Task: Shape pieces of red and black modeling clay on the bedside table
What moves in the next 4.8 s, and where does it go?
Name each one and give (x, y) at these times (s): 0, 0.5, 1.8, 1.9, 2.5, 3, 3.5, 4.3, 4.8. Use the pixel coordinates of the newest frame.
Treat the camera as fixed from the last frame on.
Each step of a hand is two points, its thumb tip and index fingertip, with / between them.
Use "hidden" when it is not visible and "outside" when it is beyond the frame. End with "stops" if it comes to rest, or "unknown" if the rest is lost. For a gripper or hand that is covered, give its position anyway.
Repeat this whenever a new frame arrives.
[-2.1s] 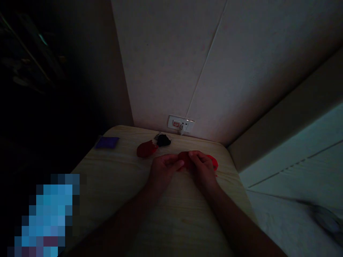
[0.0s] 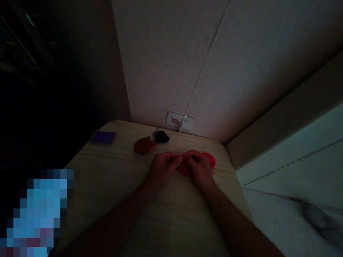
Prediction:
left hand: (183, 158)/(183, 161) (183, 158)/(183, 160) (179, 154)/(180, 155) (179, 153)/(180, 155) (183, 158)/(182, 157) (179, 152)/(179, 154) (181, 156)/(181, 159) (179, 153)/(180, 155) (182, 157)/(181, 154)

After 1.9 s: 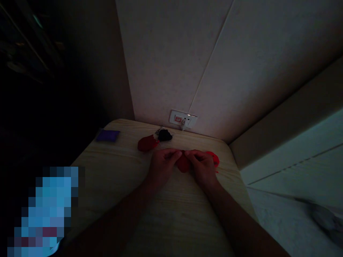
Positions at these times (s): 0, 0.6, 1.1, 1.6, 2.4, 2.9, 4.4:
left hand: (182, 151)/(184, 153) (186, 156)/(185, 155) (182, 151)/(182, 153) (184, 154)/(185, 158) (183, 151)/(183, 153) (185, 155)/(184, 152) (187, 157)/(186, 159)

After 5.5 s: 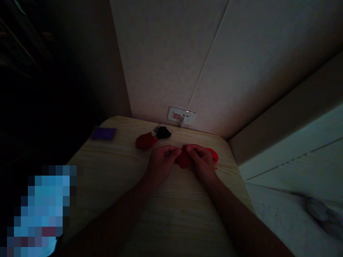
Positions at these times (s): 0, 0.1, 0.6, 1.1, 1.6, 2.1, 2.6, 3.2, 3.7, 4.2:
left hand: (182, 149)/(182, 153) (181, 149)/(182, 152) (184, 150)/(184, 153) (184, 151)/(183, 149) (182, 149)/(182, 149) (181, 147)/(181, 150) (187, 155)/(185, 153) (185, 150)/(183, 151) (181, 148)/(180, 148) (184, 151)/(183, 151)

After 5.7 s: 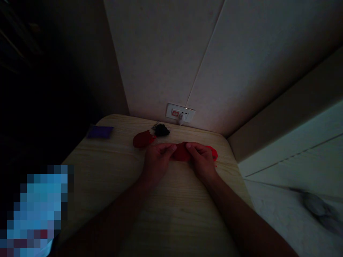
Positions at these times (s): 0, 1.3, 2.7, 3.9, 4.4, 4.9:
left hand: (179, 145)/(179, 147) (185, 150)/(182, 148) (184, 147)/(180, 145) (183, 148)/(181, 145) (182, 146)/(180, 144) (179, 143)/(180, 143)

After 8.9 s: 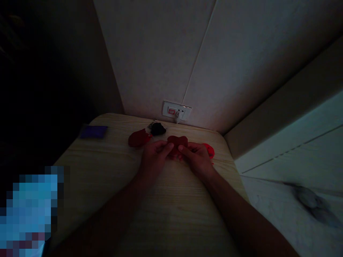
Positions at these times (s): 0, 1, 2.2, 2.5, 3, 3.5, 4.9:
flat piece of dark red clay: (177, 145) (175, 146) (172, 146) (175, 147) (178, 149) (178, 156) (178, 150)
left hand: (177, 143)/(176, 147) (181, 149)/(179, 145) (173, 140)/(173, 143) (172, 141)/(172, 149) (174, 142)/(174, 149) stops
right hand: (179, 148)/(177, 150) (178, 148)/(178, 148) (177, 149)/(176, 151) (182, 145)/(179, 149) (184, 142)/(180, 147) (179, 145)/(179, 152) (178, 146)/(178, 141)

